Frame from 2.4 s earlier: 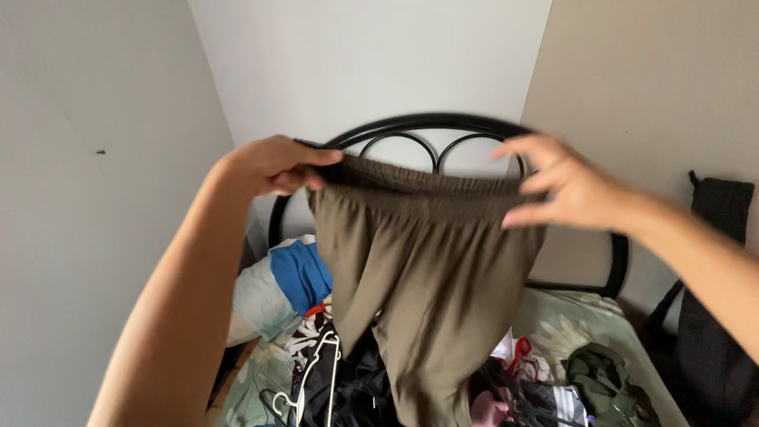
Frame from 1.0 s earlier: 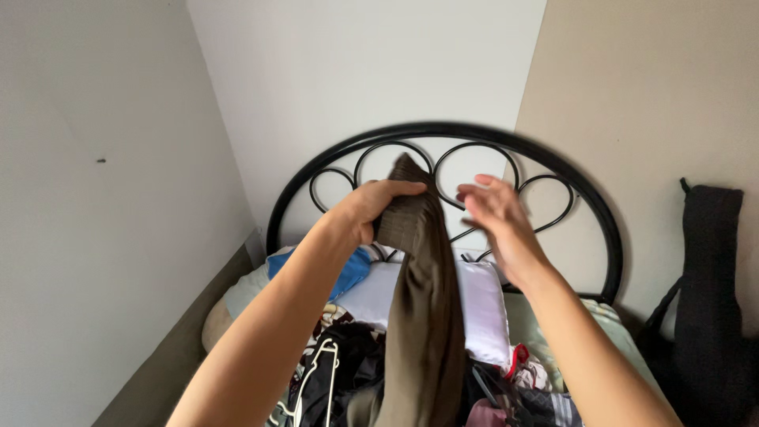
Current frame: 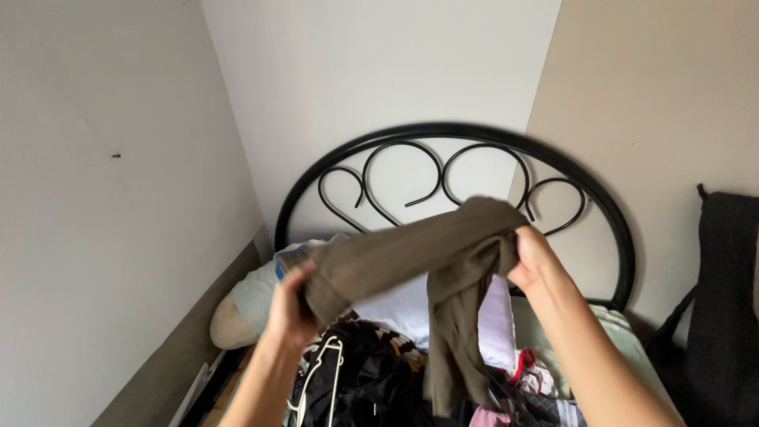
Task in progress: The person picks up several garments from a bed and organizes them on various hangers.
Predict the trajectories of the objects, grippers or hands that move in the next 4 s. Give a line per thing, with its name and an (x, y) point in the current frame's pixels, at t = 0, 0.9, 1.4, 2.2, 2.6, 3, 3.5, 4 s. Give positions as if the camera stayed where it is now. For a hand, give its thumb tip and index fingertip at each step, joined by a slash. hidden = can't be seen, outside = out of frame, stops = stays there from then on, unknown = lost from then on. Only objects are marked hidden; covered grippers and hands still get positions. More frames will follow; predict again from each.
olive green pants: (445, 261) (397, 307) (246, 348) hidden hidden hidden hidden hidden
left hand: (310, 265)/(329, 263) (321, 260)/(313, 272) (94, 349)/(111, 336) unknown
right hand: (504, 213)/(486, 206) (405, 210)/(403, 219) (260, 262)/(250, 260) unknown

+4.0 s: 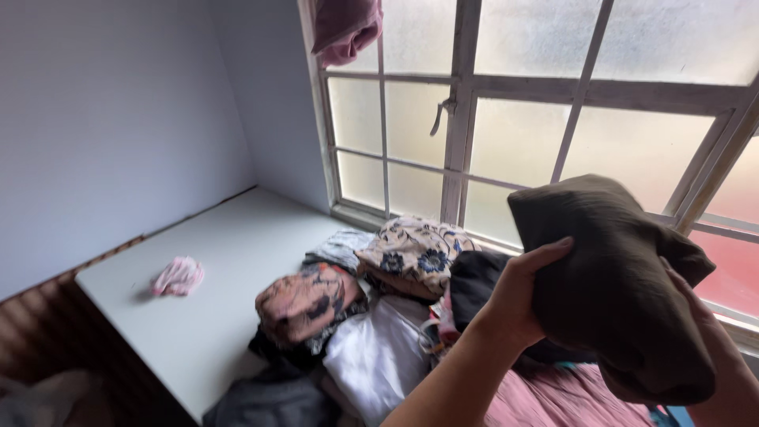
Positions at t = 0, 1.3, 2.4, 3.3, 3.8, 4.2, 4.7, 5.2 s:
olive green pants: (617, 285) (316, 299) hidden (324, 302) stops
bundle of colorful plastic hangers: outside outside outside (669, 416) (718, 408) (698, 415) (669, 416) (679, 419)
left hand: (565, 237)/(595, 244) (320, 301)/(318, 283) (727, 412)/(688, 386) (607, 403)/(608, 408) (660, 391)/(635, 400) (630, 415)/(629, 424) (606, 418)/(599, 421) (623, 411)/(616, 417)
right hand: (654, 263)/(617, 264) (345, 309)/(377, 296) outside (643, 423)/outside outside outside outside outside

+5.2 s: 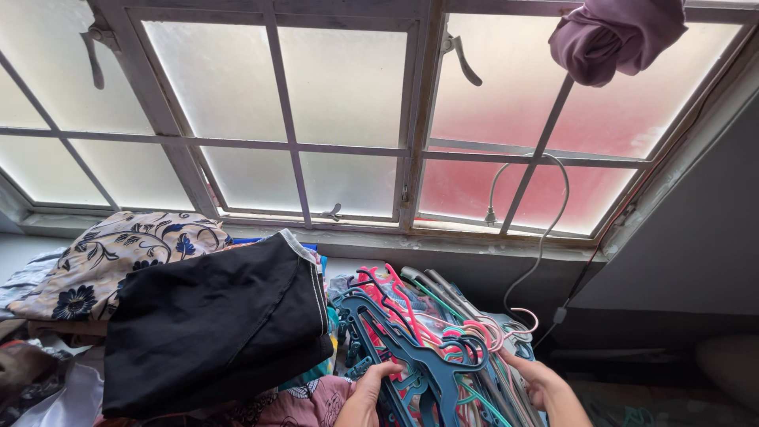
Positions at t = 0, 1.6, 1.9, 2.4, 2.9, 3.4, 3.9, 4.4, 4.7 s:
bundle of colorful plastic hangers: (441, 353) (90, 53) outside outside outside outside outside outside outside
left hand: (399, 364)/(397, 368) (206, 134)/(238, 127) outside outside outside outside outside outside outside

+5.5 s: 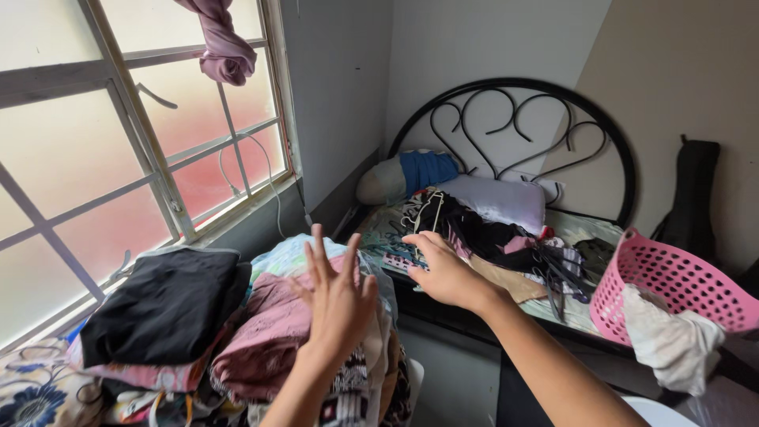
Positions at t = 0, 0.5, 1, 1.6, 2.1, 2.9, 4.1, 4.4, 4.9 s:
black pants with white logo: (498, 241) (498, 241) (498, 241) (498, 241) (498, 241) (498, 241) (541, 156) (540, 161) (532, 178)
pink hanger with star cutouts: hidden hidden hidden hidden hidden hidden (501, 205) (502, 192) (484, 196)
left hand: (369, 280)/(353, 234) (338, 204)/(325, 173) (371, 183)/(360, 156) (474, 176)/(468, 160) (469, 185)/(464, 174) (456, 184)/(453, 176) (506, 211)/(503, 218) (502, 205)/(501, 209) (479, 205)/(478, 208)
right hand: (411, 271)/(407, 240) (407, 208)/(405, 186) (427, 197)/(423, 180) (513, 186)/(510, 180) (484, 194)/(480, 191) (450, 243)/(445, 239) (547, 153)/(545, 149) (544, 158)/(544, 152) (528, 173)/(531, 171)

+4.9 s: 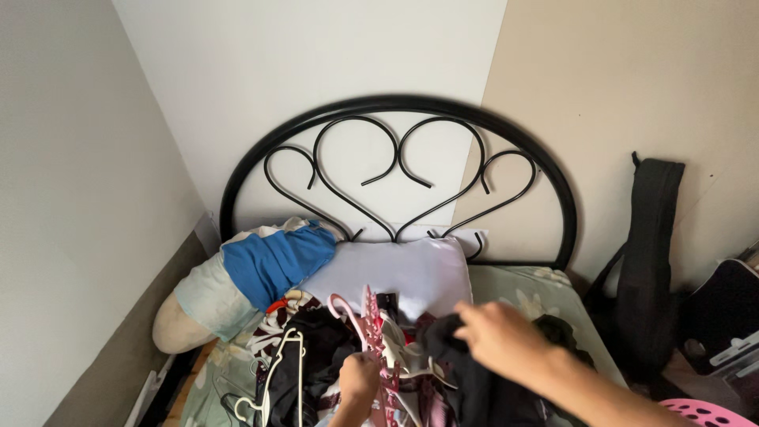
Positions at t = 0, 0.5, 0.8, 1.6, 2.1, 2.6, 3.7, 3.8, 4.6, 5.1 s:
black pants with white logo: (468, 368) (456, 396) (437, 382) (421, 298) (417, 327) (434, 370) (413, 348) (413, 352) (424, 335) (430, 346)
cream plastic hanger: hidden hidden hidden (393, 211) (414, 247) (488, 316) (505, 420) stops
pink hanger with star cutouts: (375, 350) (384, 355) (363, 387) outside stops
left hand: (372, 358)/(373, 359) (386, 363)/(388, 374) (403, 362)/(384, 345) (346, 217)/(314, 199) (350, 253)/(314, 209) (409, 259)/(410, 210) (412, 288)/(426, 241) (436, 292)/(434, 241) (393, 301)/(393, 283) (391, 306)/(403, 311)
right hand: (453, 336)/(458, 320) (418, 350)/(434, 341) (422, 328)/(442, 328) (542, 276)/(522, 257) (506, 325)/(500, 293) (468, 283)/(455, 286) (479, 311)/(492, 272) (436, 317)/(446, 287) (448, 301)/(451, 295) (435, 310)/(441, 292)

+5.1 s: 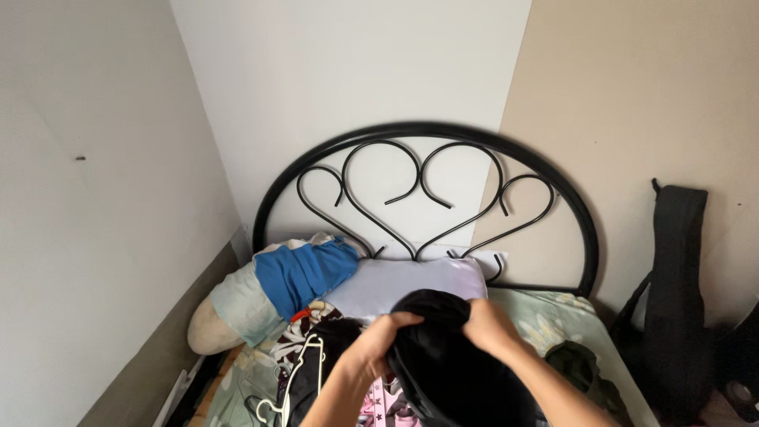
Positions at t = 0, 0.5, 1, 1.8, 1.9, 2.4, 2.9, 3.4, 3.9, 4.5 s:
black pants with white logo: (451, 365) (419, 343) (432, 345) (426, 353) (414, 342) (421, 361) (410, 357) (396, 352) (393, 358) (417, 386)
left hand: (414, 322)/(425, 328) (377, 306)/(380, 306) (413, 316)/(411, 304) (384, 294)/(409, 288) (389, 276)/(407, 272) (402, 315)/(389, 298) (405, 317)/(411, 307) (410, 308)/(410, 300) (375, 326)/(373, 313) (422, 334)/(416, 330)
right hand: (457, 329)/(463, 312) (449, 299)/(443, 303) (460, 289)/(445, 286) (454, 283)/(455, 262) (449, 276)/(444, 260) (441, 283)/(430, 286) (445, 307)/(452, 288) (422, 310)/(416, 303) (443, 298)/(441, 299) (442, 286)/(435, 290)

